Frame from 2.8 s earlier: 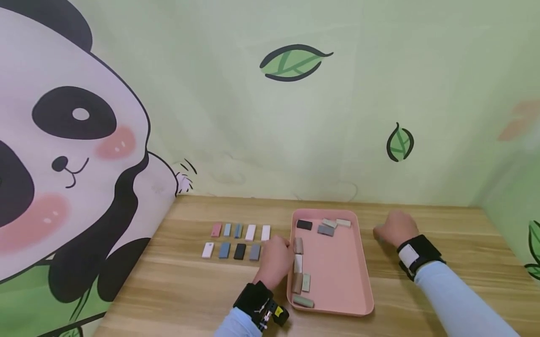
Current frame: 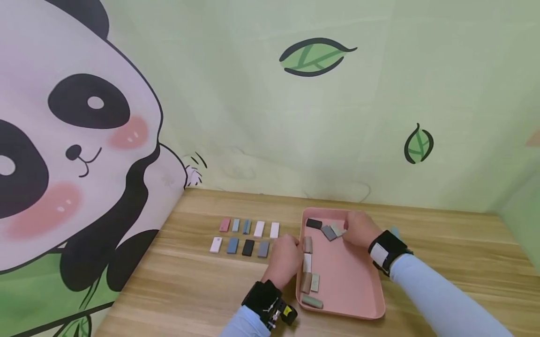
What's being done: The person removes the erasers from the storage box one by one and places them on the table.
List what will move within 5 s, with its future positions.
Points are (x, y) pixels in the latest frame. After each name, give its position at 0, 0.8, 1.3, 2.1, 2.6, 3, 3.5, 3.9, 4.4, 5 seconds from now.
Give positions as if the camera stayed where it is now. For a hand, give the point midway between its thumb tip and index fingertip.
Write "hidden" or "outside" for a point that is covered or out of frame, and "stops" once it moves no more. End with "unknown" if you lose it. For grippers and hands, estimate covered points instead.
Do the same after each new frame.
pale green eraser: hidden (393, 210) (413, 226) (409, 239) stops
right hand: (339, 228) (381, 208) (401, 224) (400, 231) (391, 220) (349, 209) (327, 221) (323, 226) (326, 229) (329, 231)

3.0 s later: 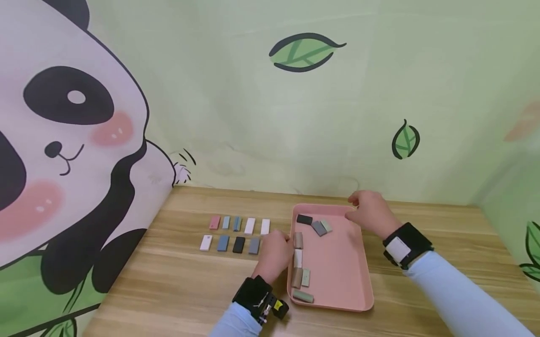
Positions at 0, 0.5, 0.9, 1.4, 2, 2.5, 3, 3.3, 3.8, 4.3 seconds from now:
pale gray-green eraser: (326, 226) (326, 226) (324, 223) (322, 221) (326, 225) (330, 229) (370, 210) (406, 207) (409, 220) (412, 233)
right hand: (339, 205) (318, 216) (313, 221) (316, 224) (319, 226) (323, 226) (362, 210) (394, 207) (403, 217) (399, 224)

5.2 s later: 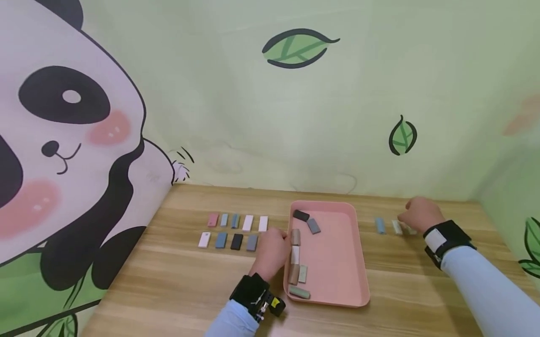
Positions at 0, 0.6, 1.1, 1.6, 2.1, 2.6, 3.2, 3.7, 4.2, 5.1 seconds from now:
dark gray eraser: (313, 226) (313, 226) hidden hidden hidden (307, 227) (317, 232) (366, 208) (424, 208) (421, 222)
right hand: (390, 214) (321, 200) (303, 221) (303, 222) (301, 221) (302, 226) (310, 229) (355, 206) (406, 207) (408, 218)

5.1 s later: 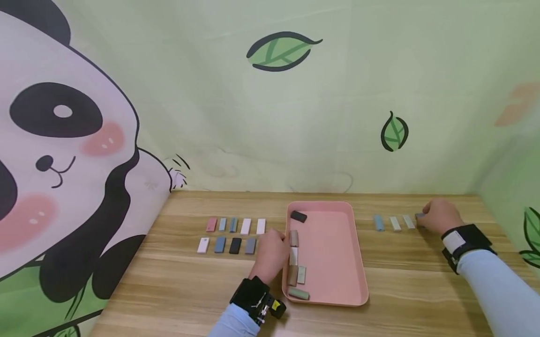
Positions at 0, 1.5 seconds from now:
right hand: (406, 213) (345, 198)

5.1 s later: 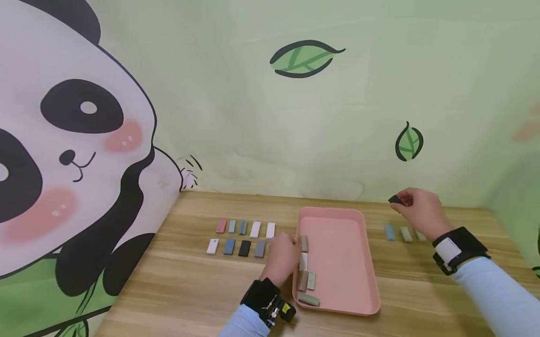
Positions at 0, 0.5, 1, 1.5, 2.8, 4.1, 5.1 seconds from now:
black eraser: (395, 199) (442, 209) (453, 226) (449, 228) (452, 233) stops
right hand: (380, 199) (423, 208) (435, 224) (434, 227) (327, 231) (303, 272) (313, 269)

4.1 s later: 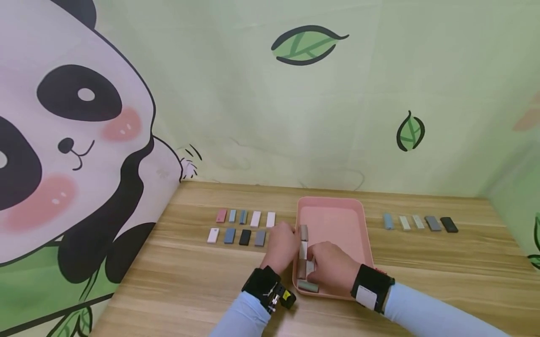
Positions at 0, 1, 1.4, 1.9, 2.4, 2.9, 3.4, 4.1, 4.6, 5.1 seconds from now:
pale green printed eraser: (310, 269) (317, 266) (335, 261) (379, 223) (429, 223) (457, 237) (456, 237) (461, 243) stops
right hand: (303, 262) (313, 258) (326, 254) (367, 223) (413, 222) (440, 235) (439, 235) (353, 231) (306, 266) (301, 273)

